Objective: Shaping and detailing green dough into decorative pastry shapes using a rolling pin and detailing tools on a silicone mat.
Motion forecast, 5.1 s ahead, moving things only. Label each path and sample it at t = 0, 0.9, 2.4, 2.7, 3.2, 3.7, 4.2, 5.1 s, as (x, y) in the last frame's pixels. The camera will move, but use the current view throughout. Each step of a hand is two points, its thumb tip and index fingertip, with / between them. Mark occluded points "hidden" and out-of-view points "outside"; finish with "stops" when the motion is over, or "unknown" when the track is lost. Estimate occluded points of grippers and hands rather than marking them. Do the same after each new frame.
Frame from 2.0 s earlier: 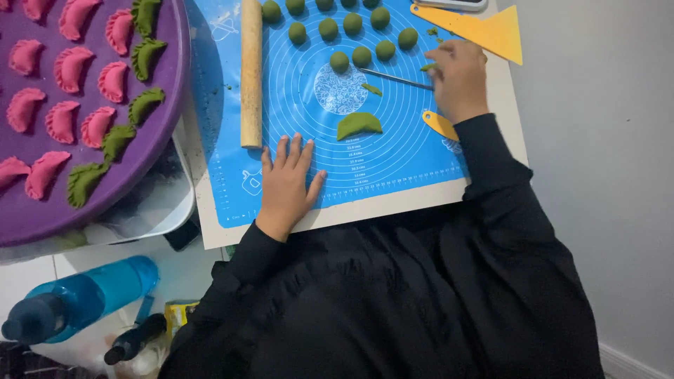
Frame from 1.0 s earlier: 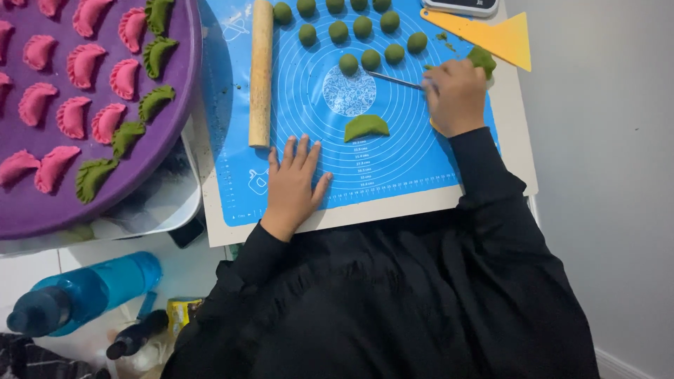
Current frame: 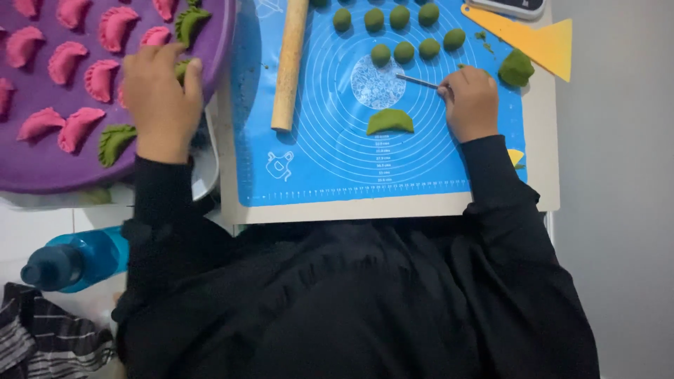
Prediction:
thin metal rod: (434, 85) (392, 123) (449, 91) (435, 93) (425, 93) (424, 90) (497, 71) (422, 96)
left hand: (193, 61)/(180, 47) (351, 153)/(350, 134) (375, 152)/(370, 144) (385, 170)/(375, 127) (389, 175)/(373, 135) (391, 174)/(371, 132) (377, 158)/(349, 117) (389, 168)/(371, 130)
right hand: (444, 87)/(445, 89) (385, 105)/(390, 115) (397, 99)/(414, 53) (390, 105)/(396, 98) (394, 105)/(392, 107) (407, 103)/(389, 95) (432, 87)/(423, 85) (381, 115)/(381, 112)

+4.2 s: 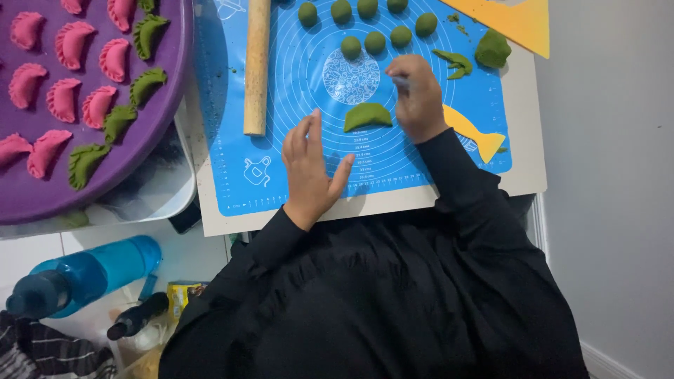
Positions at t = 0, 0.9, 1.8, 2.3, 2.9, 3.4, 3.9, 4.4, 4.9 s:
thin metal rod: (392, 72) (369, 94) (364, 90) (361, 89) (360, 92) (362, 93) (358, 95) (369, 106) (364, 106)
left hand: (351, 154)/(318, 114) (368, 163)/(345, 125) (371, 167)/(344, 128) (376, 166)/(333, 122) (382, 171)/(343, 133) (376, 175)/(349, 131) (367, 162)/(331, 112) (373, 156)/(340, 111) (378, 152)/(337, 103)
right hand: (402, 74)/(392, 74) (355, 108)/(355, 105) (351, 121)/(346, 117) (348, 122)/(339, 107) (362, 111)/(352, 100) (364, 107)/(356, 98) (360, 90)/(359, 92) (384, 106)/(377, 101) (392, 111)/(374, 99)

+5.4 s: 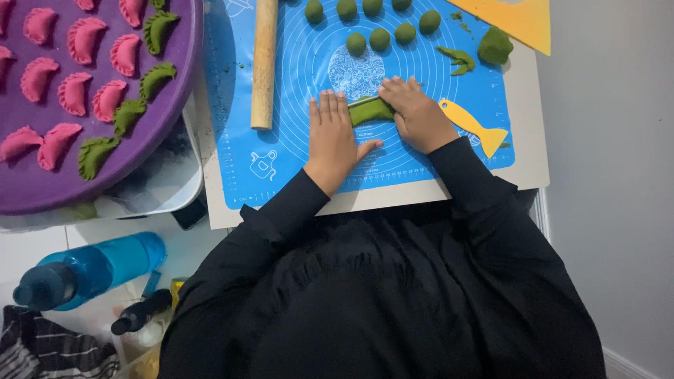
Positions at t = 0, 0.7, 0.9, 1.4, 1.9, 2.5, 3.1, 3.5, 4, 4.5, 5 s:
thin metal rod: (368, 100) (371, 98) (379, 97) (384, 108) (385, 104) (386, 102) (391, 107) (393, 113) stops
left hand: (386, 144)/(341, 95) (384, 139)/(342, 94) (380, 137)/(352, 90) (383, 138)/(361, 97) (388, 127)/(364, 88) (388, 127)/(365, 87) (385, 134)/(386, 89) (387, 140)/(390, 87) (388, 146)/(388, 90) (388, 141)/(388, 88) (391, 137)/(389, 88)
right hand: (396, 108)/(376, 90) (390, 94)/(385, 88) (398, 97)/(399, 96) (403, 123)/(397, 116) (409, 120)/(400, 108) (409, 114)/(402, 107) (402, 134)/(399, 128) (395, 136)/(400, 136) (403, 137)/(413, 143) (407, 135)/(408, 135) (408, 133)/(409, 134)

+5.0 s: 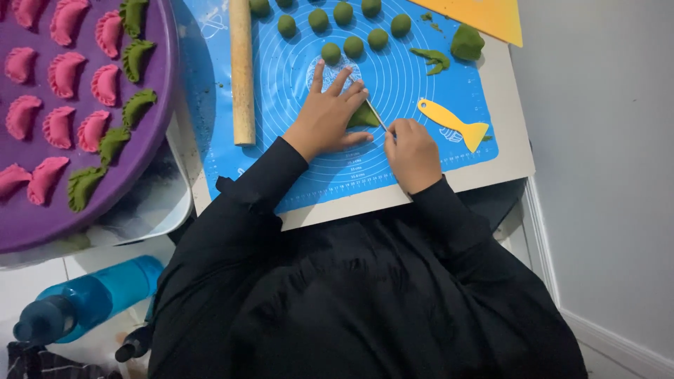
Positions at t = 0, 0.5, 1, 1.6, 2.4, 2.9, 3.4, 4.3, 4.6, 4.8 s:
thin metal rod: (377, 117) (372, 115) (369, 109) (351, 110) (351, 107) (397, 73) (405, 76) stops
small yellow plastic scraper: (455, 123) (455, 123) (455, 123) (455, 123) (455, 123) (455, 123) (441, 120) (387, 97) stops
left hand: (372, 139)/(366, 92) (357, 141)/(346, 95) (370, 143)/(342, 96) (359, 151)/(325, 112) (370, 159)/(326, 113) (320, 110)/(317, 99) (302, 93)/(302, 116) (296, 110)/(305, 118) stops
right hand: (389, 134)/(390, 135) (388, 116)/(390, 119) (393, 131)/(385, 113) (371, 100)/(369, 101) (379, 109)/(368, 101) (428, 82)/(418, 78) (443, 125)/(453, 122) (389, 100)/(405, 77) (384, 102)/(396, 78) (384, 100)/(395, 77)

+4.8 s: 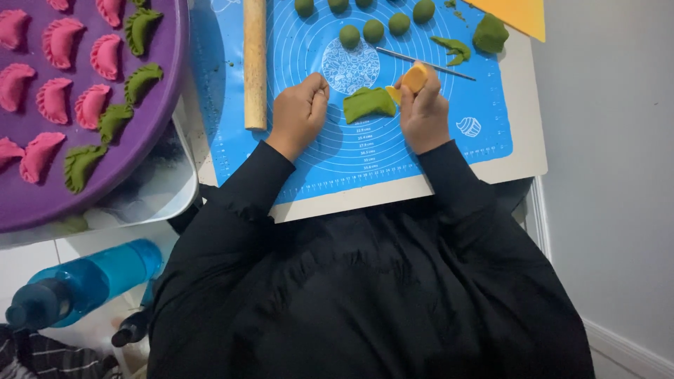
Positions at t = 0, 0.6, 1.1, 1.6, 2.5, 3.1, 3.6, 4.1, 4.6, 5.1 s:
small yellow plastic scraper: (409, 83) (401, 84) (396, 69) (386, 77) (381, 82) (373, 81) (360, 82) (356, 82) (455, 53) (454, 80)
left hand: (317, 94)/(323, 103) (326, 88)/(324, 100) (328, 88)/(325, 101) (326, 87)/(326, 98) (326, 85)/(326, 98) (328, 85)/(327, 98) (326, 82)/(327, 96) (328, 87)/(328, 97) (328, 87)/(329, 97) (325, 89)/(331, 89)
right hand: (405, 88)/(420, 64) (402, 86)/(408, 78) (401, 72)/(396, 59) (391, 74)/(386, 76) (380, 77)/(376, 83) (371, 75)/(369, 84) (359, 79)/(358, 89) (362, 80)/(352, 82) (457, 52)/(462, 26) (405, 100)/(409, 99)

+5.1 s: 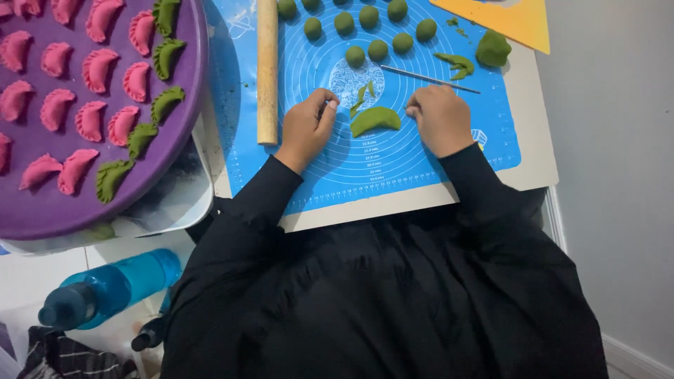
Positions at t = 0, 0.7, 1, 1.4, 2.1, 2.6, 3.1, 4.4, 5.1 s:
green half-moon dumpling: (375, 120) (375, 120) (375, 120) (375, 120) (358, 119) (359, 28) outside outside outside
small yellow plastic scraper: (454, 91) (455, 121) stops
bunch of green dough trimmings: (363, 96) (349, 112) (400, 84) (458, 54) (464, 51) stops
left hand: (331, 103)/(337, 103) (330, 98)/(336, 101) (330, 98)/(337, 100) (332, 99)/(338, 104) (331, 97)/(337, 99) (346, 87)/(353, 68) (357, 82)/(362, 63) (368, 89)/(372, 71) (366, 90)/(367, 69)
right hand: (410, 111)/(414, 110) (350, 114)/(360, 103) (352, 100)/(362, 102) (459, 41)/(457, 44) (370, 134)/(367, 114) (361, 67)/(362, 47) (360, 48)/(360, 55) (368, 43)/(360, 50) (364, 47)/(366, 57)

